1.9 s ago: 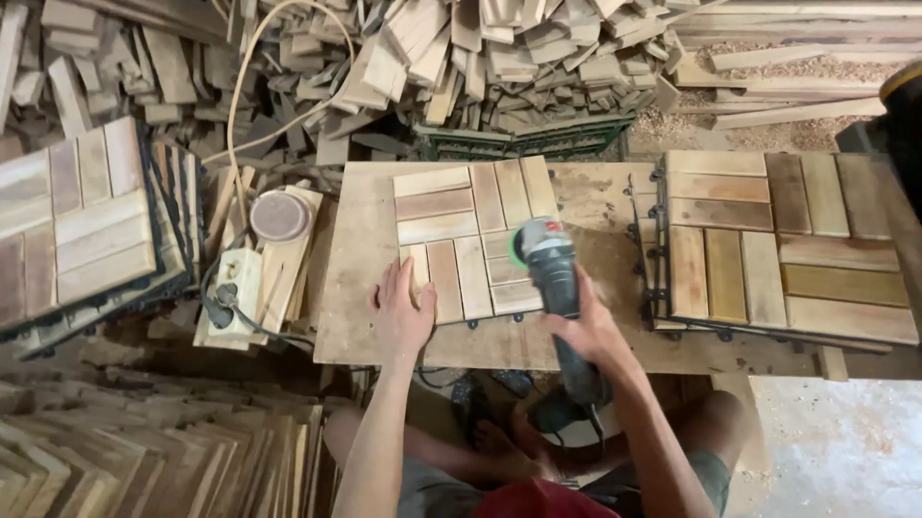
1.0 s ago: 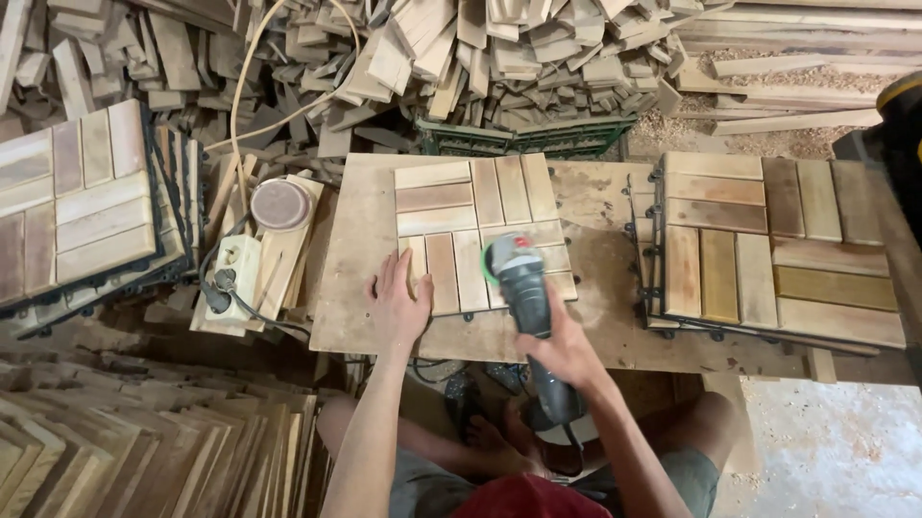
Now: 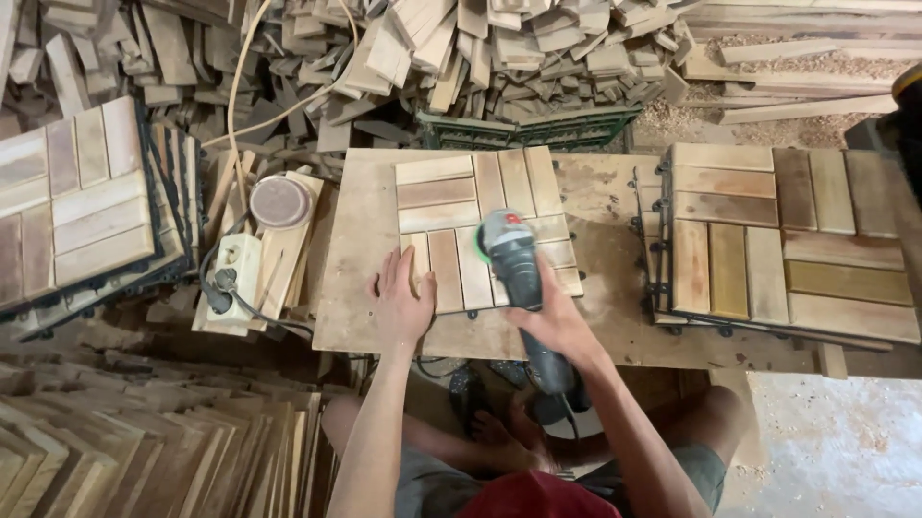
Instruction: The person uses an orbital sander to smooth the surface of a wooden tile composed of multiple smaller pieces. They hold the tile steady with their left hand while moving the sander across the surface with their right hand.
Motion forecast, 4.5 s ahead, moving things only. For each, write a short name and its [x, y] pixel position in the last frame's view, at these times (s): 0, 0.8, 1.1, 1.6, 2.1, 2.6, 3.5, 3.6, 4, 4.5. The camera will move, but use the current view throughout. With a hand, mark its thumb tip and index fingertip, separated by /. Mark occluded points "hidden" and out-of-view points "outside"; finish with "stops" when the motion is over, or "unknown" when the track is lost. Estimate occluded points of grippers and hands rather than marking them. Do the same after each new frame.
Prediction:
dark grey power sander with green pad: [523, 285] [561, 265] [526, 277] [571, 266] [572, 262] [543, 274] [572, 269] stops
right hand: [481, 315]/[522, 247] [520, 290]/[561, 239] [485, 304]/[519, 240] [535, 286]/[578, 236] [544, 282]/[587, 236] [507, 298]/[547, 239] [537, 293]/[583, 240] [542, 291]/[587, 241] [539, 293]/[585, 241] [545, 293]/[593, 243]

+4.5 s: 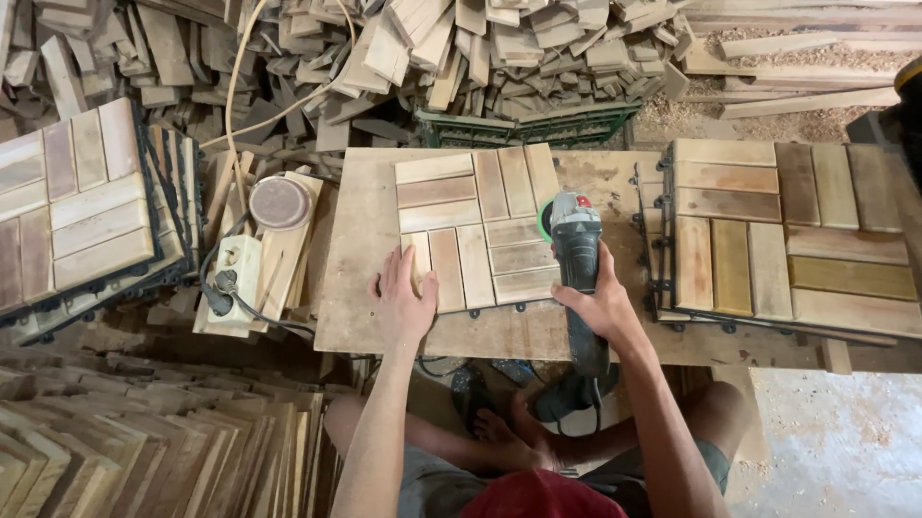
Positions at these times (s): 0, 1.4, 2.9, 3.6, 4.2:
dark grey power sander with green pad: [579, 268] [579, 268] [588, 290] [576, 296] [584, 296]
right hand: [547, 289]/[595, 239] [545, 293]/[593, 242] [559, 316]/[601, 263] [538, 328]/[579, 266] [554, 323]/[594, 268]

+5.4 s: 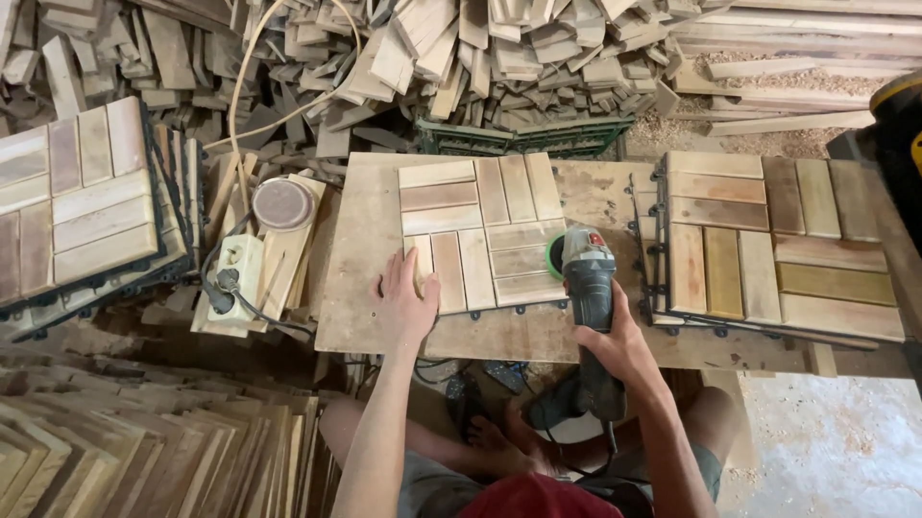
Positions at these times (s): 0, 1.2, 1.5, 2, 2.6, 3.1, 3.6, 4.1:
dark grey power sander with green pad: [594, 305] [577, 303] [542, 316] [595, 298] [545, 305] [583, 292] [550, 293] [567, 275]
right hand: [565, 334]/[607, 281] [537, 333]/[579, 275] [516, 347]/[545, 284] [562, 320]/[605, 268] [511, 339]/[540, 272] [541, 318]/[584, 264] [507, 322]/[541, 260] [524, 298]/[564, 247]

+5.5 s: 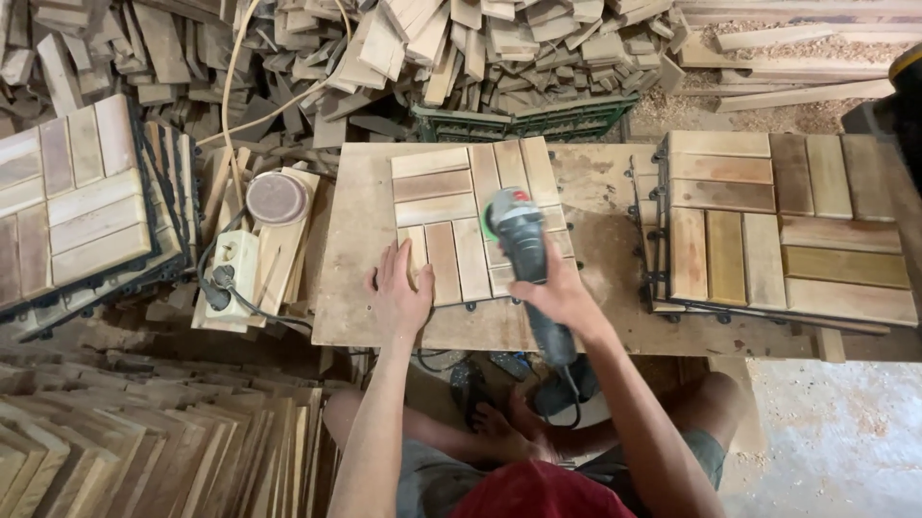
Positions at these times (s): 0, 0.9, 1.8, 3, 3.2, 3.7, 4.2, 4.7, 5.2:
dark grey power sander with green pad: [530, 262] [569, 250] [543, 250] [544, 270] [565, 264] [556, 278] [553, 277] [537, 283] [541, 285]
right hand: [483, 289]/[517, 230] [532, 270]/[571, 219] [502, 274]/[538, 221] [496, 298]/[538, 234] [526, 286]/[569, 233] [519, 303]/[557, 243] [518, 301]/[559, 244] [495, 310]/[532, 247] [494, 315]/[535, 250]

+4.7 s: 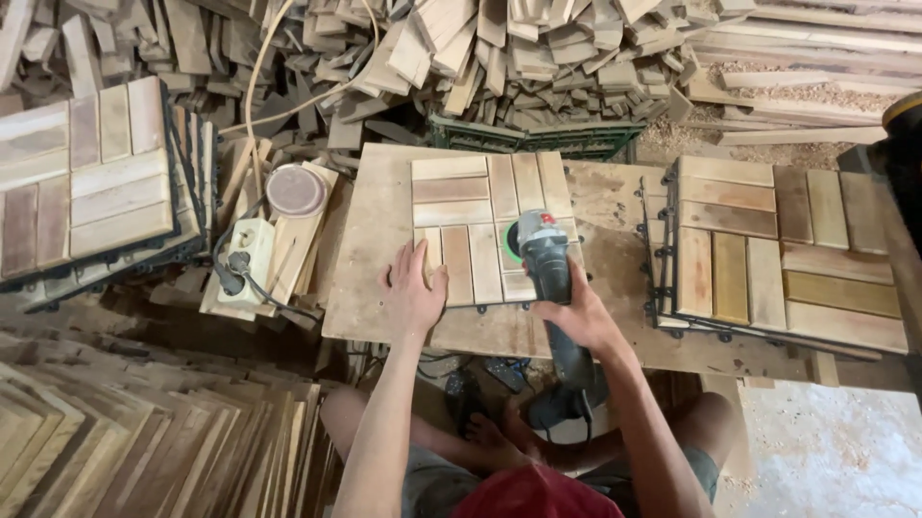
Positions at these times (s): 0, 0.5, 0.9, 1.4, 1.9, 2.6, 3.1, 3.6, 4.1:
dark grey power sander with green pad: [553, 283] [557, 285] [581, 283] [555, 292] [582, 280] [555, 289] [574, 282] [561, 290] [577, 283]
right hand: [512, 306]/[548, 250] [512, 310]/[552, 253] [547, 303]/[587, 254] [514, 316]/[550, 254] [548, 300]/[589, 253] [518, 311]/[551, 252] [541, 304]/[578, 253] [522, 315]/[555, 256] [544, 305]/[583, 254]

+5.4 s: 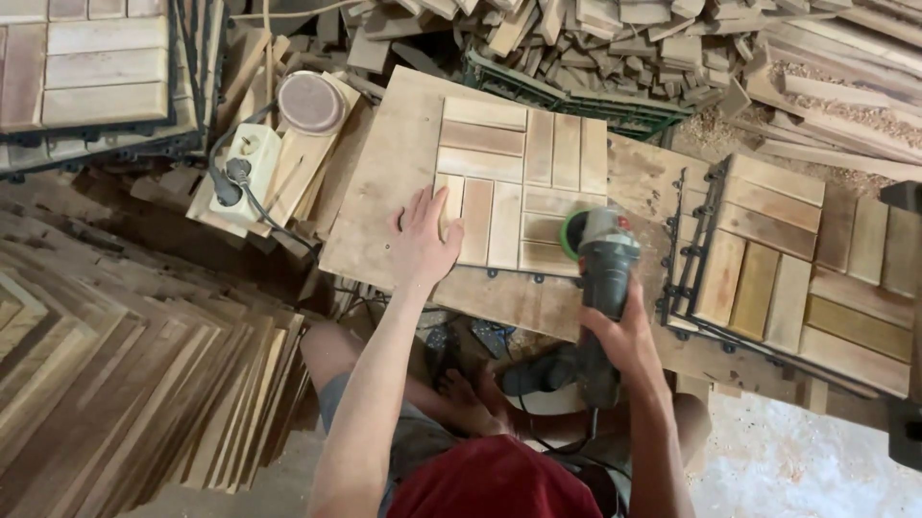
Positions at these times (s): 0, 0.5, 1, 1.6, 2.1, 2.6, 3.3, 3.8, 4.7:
dark grey power sander with green pad: [604, 291] [572, 288] [606, 283] [622, 270] [571, 254] [624, 249] [615, 247] [600, 245] [621, 245]
right hand: [579, 311]/[615, 266] [541, 321]/[576, 257] [582, 304]/[624, 258] [575, 282]/[622, 243] [529, 267]/[571, 206] [593, 260]/[637, 226] [569, 257]/[614, 212] [545, 253]/[594, 208] [584, 252]/[629, 216]

